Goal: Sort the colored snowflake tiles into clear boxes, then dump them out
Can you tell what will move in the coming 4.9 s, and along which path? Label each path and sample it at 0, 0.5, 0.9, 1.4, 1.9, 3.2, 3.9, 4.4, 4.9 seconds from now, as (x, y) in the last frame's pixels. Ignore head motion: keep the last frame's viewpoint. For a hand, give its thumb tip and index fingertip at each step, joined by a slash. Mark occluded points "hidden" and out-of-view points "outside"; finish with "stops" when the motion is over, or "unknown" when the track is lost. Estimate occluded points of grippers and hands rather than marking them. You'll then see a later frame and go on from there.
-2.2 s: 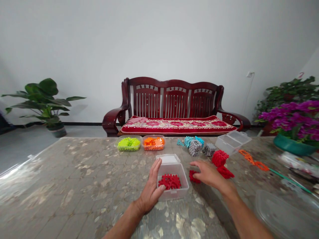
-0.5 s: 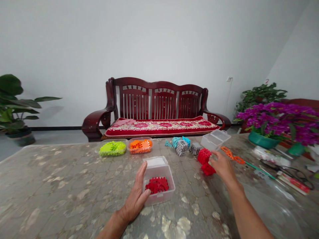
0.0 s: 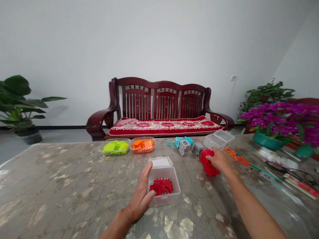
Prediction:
red snowflake tile: (208, 153) (170, 176) (170, 180) (169, 183) (164, 184) (172, 179) (167, 185) hidden hidden
right hand: (208, 155)/(212, 148) (177, 184)/(166, 167) (184, 174)/(171, 163) (171, 184)/(169, 183) (166, 181)/(167, 183) (176, 174)/(175, 177) (166, 182)/(166, 183) (182, 158)/(178, 158) unknown

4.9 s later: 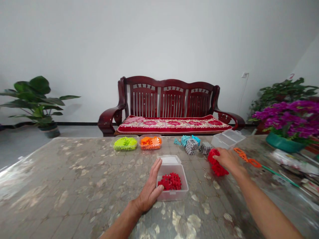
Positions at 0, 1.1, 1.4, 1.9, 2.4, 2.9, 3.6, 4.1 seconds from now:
solid red snowflake tile: hidden (215, 154) (215, 154) (215, 154) (214, 152) (196, 175) (193, 182) (193, 182)
red snowflake tile: hidden hidden hidden hidden hidden (215, 155) (214, 155) (187, 165)

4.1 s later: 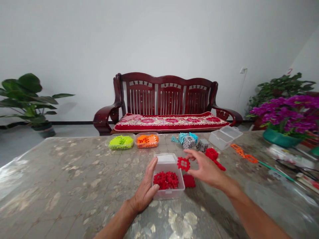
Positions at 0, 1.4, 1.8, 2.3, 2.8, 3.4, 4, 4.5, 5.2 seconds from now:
red snowflake tile: (212, 153) (210, 153) (211, 152) (164, 174) (160, 178) hidden hidden hidden hidden
red snowflake tile: hidden hidden hidden (211, 154) (211, 154) (211, 153) (176, 165) (170, 178) hidden
right hand: (191, 169)/(185, 151) (212, 154)/(214, 148) (211, 153)/(212, 146) (171, 176)/(163, 171) (166, 182)/(163, 186) (205, 150)/(207, 146) (182, 171)/(175, 158) (177, 179)/(168, 180) (209, 155)/(212, 150)

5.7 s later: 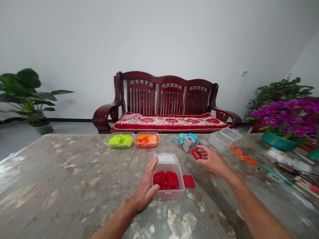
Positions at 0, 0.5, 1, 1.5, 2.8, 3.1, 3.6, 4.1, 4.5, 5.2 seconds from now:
red snowflake tile: (196, 154) (164, 178) hidden hidden hidden hidden hidden hidden hidden hidden
red snowflake tile: hidden (215, 167) (215, 167) (215, 166) (167, 178) (163, 178) hidden hidden hidden hidden
right hand: (198, 161)/(196, 147) (167, 183)/(161, 178) (220, 169)/(213, 162) (219, 168)/(215, 164) (173, 184)/(167, 190) (165, 174)/(162, 176) (165, 174)/(163, 176) (176, 167)/(166, 169) (171, 175)/(170, 176) (210, 153)/(209, 151)

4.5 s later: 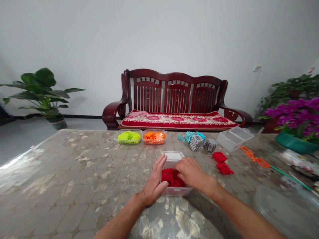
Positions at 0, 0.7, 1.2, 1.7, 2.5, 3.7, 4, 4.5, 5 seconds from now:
red snowflake tile: (219, 156) (218, 155) (208, 150) (168, 169) (168, 171) hidden hidden hidden hidden
red snowflake tile: hidden hidden hidden (224, 168) (224, 168) (223, 167) (224, 168) (207, 167) (206, 167)
right hand: (179, 173)/(178, 174) (219, 153)/(218, 150) (207, 156)/(205, 148) (173, 173)/(169, 171) (174, 169)/(167, 172) (229, 166)/(224, 160) (235, 171)/(227, 167) (226, 167)/(220, 165) (213, 171)/(207, 166)

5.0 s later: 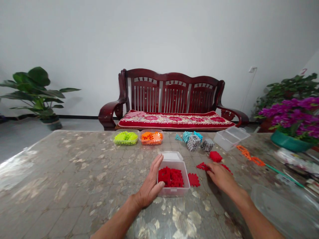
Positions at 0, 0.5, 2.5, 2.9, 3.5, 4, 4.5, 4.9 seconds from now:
red snowflake tile: hidden hidden (221, 169) (216, 167) (213, 167) (180, 170) (175, 175) hidden
right hand: (210, 171)/(205, 166) (209, 173)/(204, 168) (227, 174)/(219, 163) (226, 173)/(217, 165) (218, 173)/(215, 167) (189, 177)/(182, 165) (180, 178)/(176, 176) (215, 166)/(215, 160)

